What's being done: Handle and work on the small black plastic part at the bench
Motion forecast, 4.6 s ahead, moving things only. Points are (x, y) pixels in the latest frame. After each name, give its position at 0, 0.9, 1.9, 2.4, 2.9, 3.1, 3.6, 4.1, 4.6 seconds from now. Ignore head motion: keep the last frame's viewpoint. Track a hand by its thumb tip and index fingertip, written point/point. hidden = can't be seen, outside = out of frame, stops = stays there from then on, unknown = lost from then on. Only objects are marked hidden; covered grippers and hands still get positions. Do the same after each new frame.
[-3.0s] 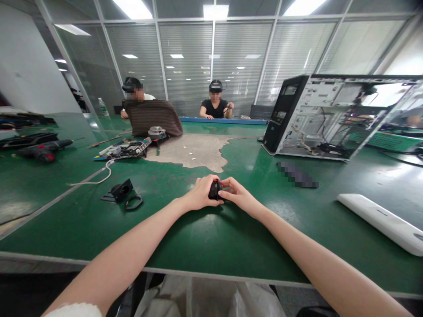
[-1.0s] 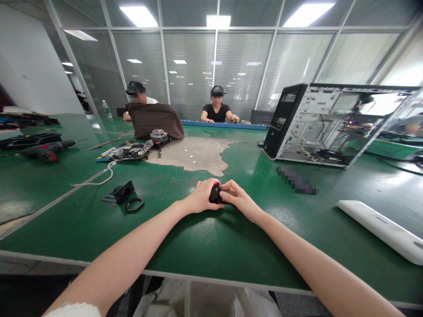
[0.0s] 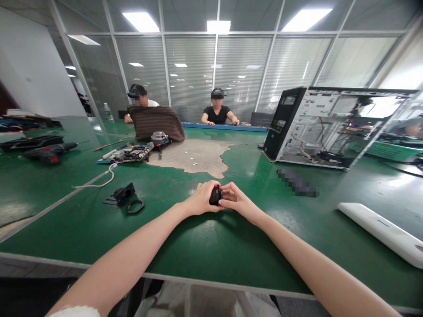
right hand: (221, 202)/(222, 192) (220, 196)/(222, 191) (221, 203)/(223, 193) (220, 201)/(222, 193) (220, 198)/(221, 192) (222, 199)/(223, 193) (222, 200)/(223, 193) (227, 192)/(229, 186) (219, 198)/(221, 193)

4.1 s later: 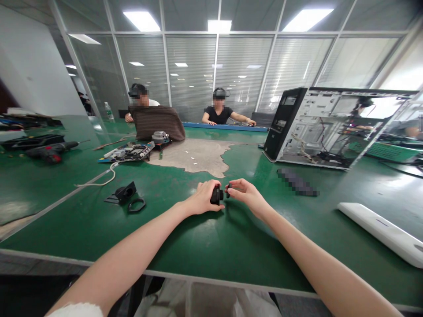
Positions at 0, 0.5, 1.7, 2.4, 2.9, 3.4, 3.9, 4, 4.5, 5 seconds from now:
right hand: (228, 191)/(230, 185) (220, 197)/(222, 193) stops

